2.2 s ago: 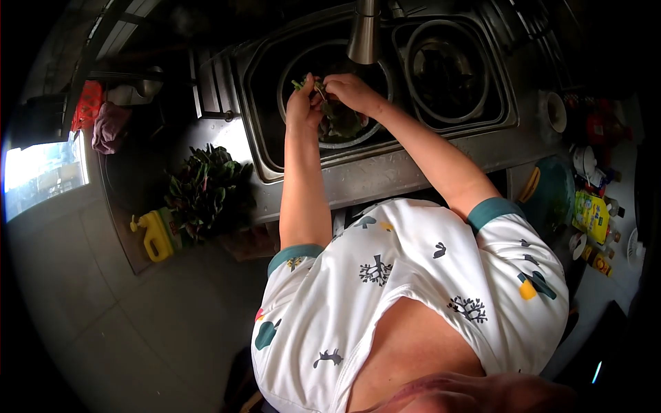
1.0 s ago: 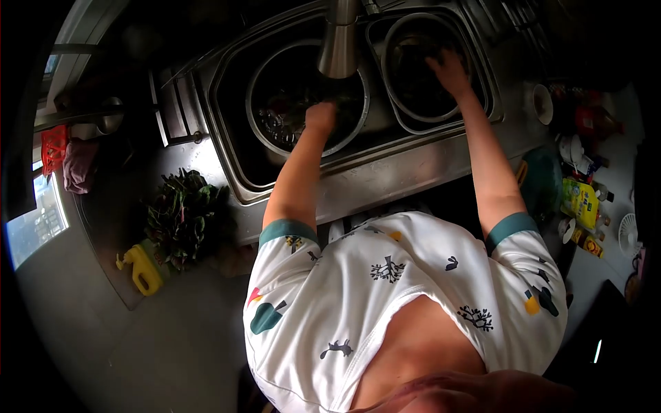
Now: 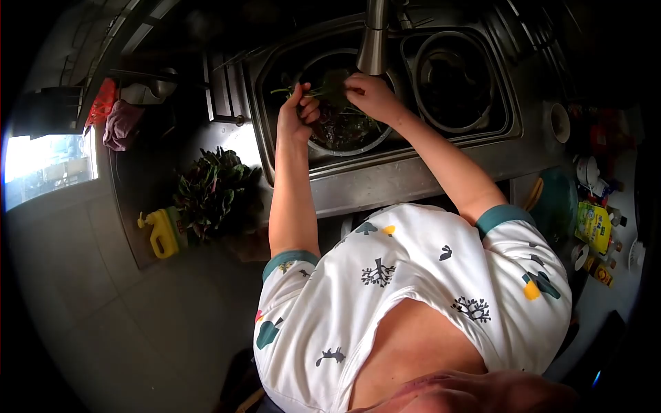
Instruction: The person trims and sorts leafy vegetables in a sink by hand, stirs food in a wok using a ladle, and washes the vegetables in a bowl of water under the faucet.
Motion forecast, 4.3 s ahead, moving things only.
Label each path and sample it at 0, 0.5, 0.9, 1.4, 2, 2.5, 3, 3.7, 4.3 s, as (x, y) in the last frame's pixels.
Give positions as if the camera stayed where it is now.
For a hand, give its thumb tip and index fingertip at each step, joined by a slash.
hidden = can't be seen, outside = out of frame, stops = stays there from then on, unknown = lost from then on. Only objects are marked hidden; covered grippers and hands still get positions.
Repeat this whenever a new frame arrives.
handful of green vegetable stems: (297, 93) (306, 95) (315, 94) (330, 90) (290, 115) (284, 131) (245, 190) hidden hidden
left hand: (297, 85)/(309, 86) (309, 86)/(313, 89) (317, 85)/(317, 93) (343, 85)/(340, 88) (276, 104)/(284, 101) (269, 122)/(278, 123) (246, 188)/(250, 193) (246, 237)/(242, 234) (343, 118)/(342, 102)
right hand: (349, 92)/(347, 88) (344, 98)/(342, 94) (364, 86)/(363, 94) (351, 95)/(353, 97) (439, 58)/(434, 62) (302, 145)/(301, 143) (416, 67)/(415, 59) (361, 120)/(364, 117) (349, 104)/(350, 100)

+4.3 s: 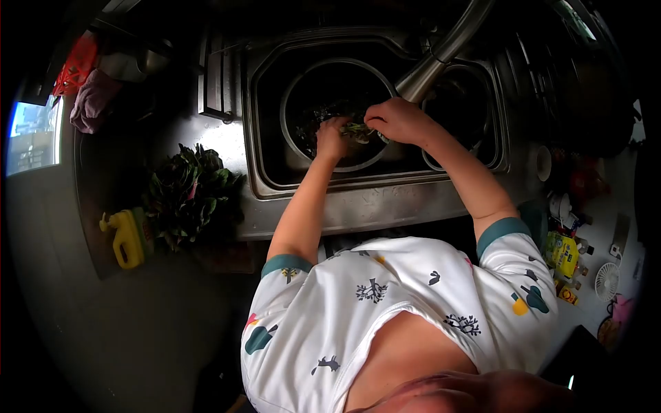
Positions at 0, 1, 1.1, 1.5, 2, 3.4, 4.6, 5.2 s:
left hand: (345, 133)/(347, 116) (336, 124)/(343, 128) (338, 124)/(334, 128) (344, 122)/(346, 117) (327, 107)/(327, 105) (358, 98)/(354, 99) (325, 120)/(319, 116) (295, 76)/(300, 85)
right hand: (367, 123)/(366, 118) (349, 135)/(347, 132) (359, 130)/(358, 128) (358, 121)/(355, 116) (367, 117)/(363, 117) (356, 108)/(350, 110) (385, 111)/(381, 107) (371, 115)/(367, 110)

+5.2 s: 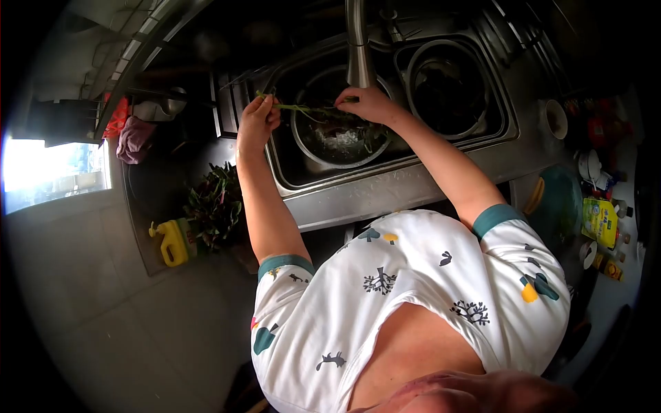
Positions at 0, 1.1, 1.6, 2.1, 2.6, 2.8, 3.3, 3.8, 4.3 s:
large sprig of green and purple leaves: (333, 114) (352, 110) (359, 129) (362, 139) (375, 122) (417, 99) (388, 124) (449, 96) hidden
handful of green vegetable stems: hidden hidden hidden hidden (303, 106) (306, 115) (346, 106) (320, 127) (303, 120)
left hand: (269, 95)/(275, 100) (284, 92)/(290, 95) (310, 89)/(316, 93) (324, 92)/(327, 94) (294, 103)/(298, 104) (296, 108)/(300, 111) (343, 94)/(345, 103) (312, 109)/(316, 119) (368, 138)/(370, 136)
right hand: (341, 109)/(340, 106) (369, 88)/(371, 90) (337, 107)/(340, 109) (346, 100)/(352, 109) (375, 79)/(372, 88) (433, 57)/(424, 62) (378, 90)/(381, 93) (467, 59)/(458, 59) (436, 91)/(436, 84)

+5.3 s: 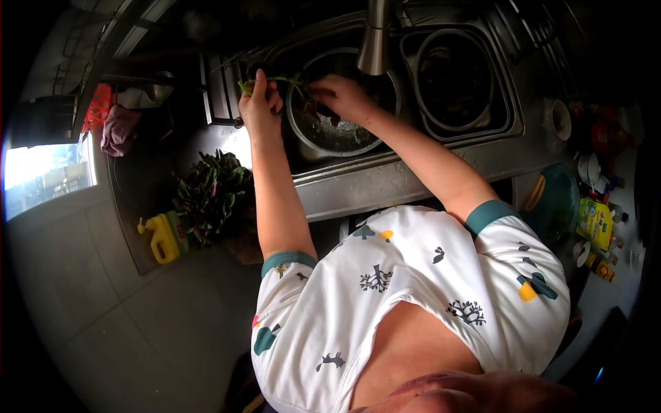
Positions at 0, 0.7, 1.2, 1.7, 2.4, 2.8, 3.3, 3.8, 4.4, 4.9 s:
handful of green vegetable stems: (252, 88) (296, 81) (287, 89) (312, 84) (299, 89) (295, 94) (287, 103) (290, 101) (307, 109) (330, 110)
small leafy amaranth sprig: (310, 98) (335, 86) (348, 100) (345, 116) (367, 107) (394, 114) hidden hidden hidden hidden
long-stemmed amaranth sprig: hidden hidden hidden hidden hidden hidden (333, 78) (340, 106) (346, 107) (359, 137)
left hand: (259, 71)/(267, 82) (303, 72)/(307, 81) (296, 79)/(300, 85) (312, 74)/(320, 81) (298, 80)/(306, 82) (350, 124)/(344, 124) (297, 103)/(289, 101) (300, 103)/(293, 105) (317, 112)/(314, 114) (338, 105)/(339, 109)
right hand: (319, 97)/(316, 90) (343, 83)/(343, 83) (340, 77)/(337, 75) (333, 82)/(332, 92) (353, 69)/(361, 84) (380, 81)/(385, 91) (356, 65)/(359, 62) (339, 105)/(341, 103) (345, 94)/(343, 92) (350, 103)/(350, 109)

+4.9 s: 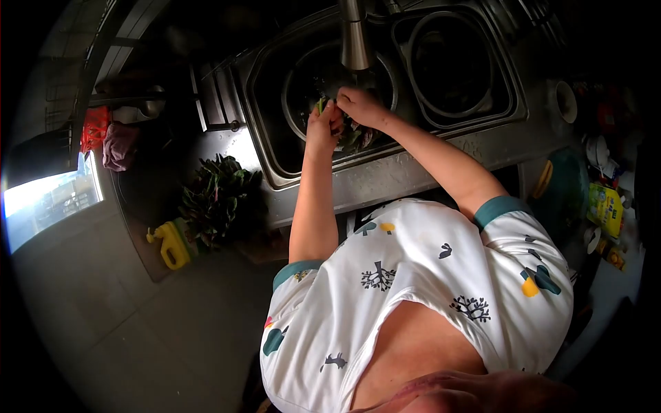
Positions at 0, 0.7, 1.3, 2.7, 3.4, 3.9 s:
handful of green vegetable stems: (321, 107) (317, 111) (314, 114) (338, 110) (324, 108) (313, 122)
left hand: (329, 102)/(331, 106) (359, 116)/(355, 122) (320, 116)/(321, 121) (345, 116)/(340, 117) (328, 112)/(324, 111) (319, 127)/(321, 129)
right hand: (342, 98)/(343, 104) (438, 61)/(437, 52) (341, 93)/(343, 94) (423, 55)/(421, 43) (337, 100)/(340, 101) (357, 78)/(357, 84)

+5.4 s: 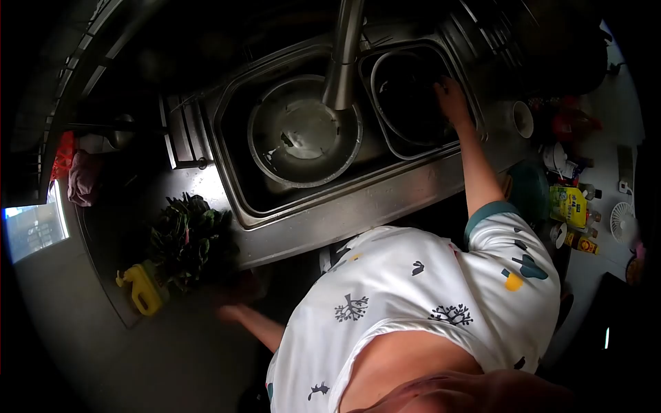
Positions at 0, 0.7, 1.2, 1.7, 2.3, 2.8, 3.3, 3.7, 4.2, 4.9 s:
round stainless steel bowl: (305, 131) (303, 130) (313, 128) (303, 136) (333, 115) (314, 102) (304, 134) (301, 130) (290, 133) (290, 133)
steel gooseneck faucet: (344, 57) (469, 55) (463, 54) stops
left hand: (213, 299)/(217, 295) (274, 164)/(272, 168) (281, 168)/(282, 170) (273, 177)/(271, 177) (321, 165)/(323, 167) (320, 161)/(322, 162) (274, 169)/(270, 168) (279, 167)/(274, 168) (399, 97)/(395, 91) (406, 104)/(396, 92)
right hand: (436, 82)/(438, 77) (453, 61)/(447, 70) (380, 144)/(381, 135) (350, 120)/(356, 107) (319, 128)/(328, 116) (313, 154)/(320, 142) (402, 56)/(400, 44) (388, 55)/(387, 47) (413, 105)/(411, 113) (431, 95)/(430, 84)

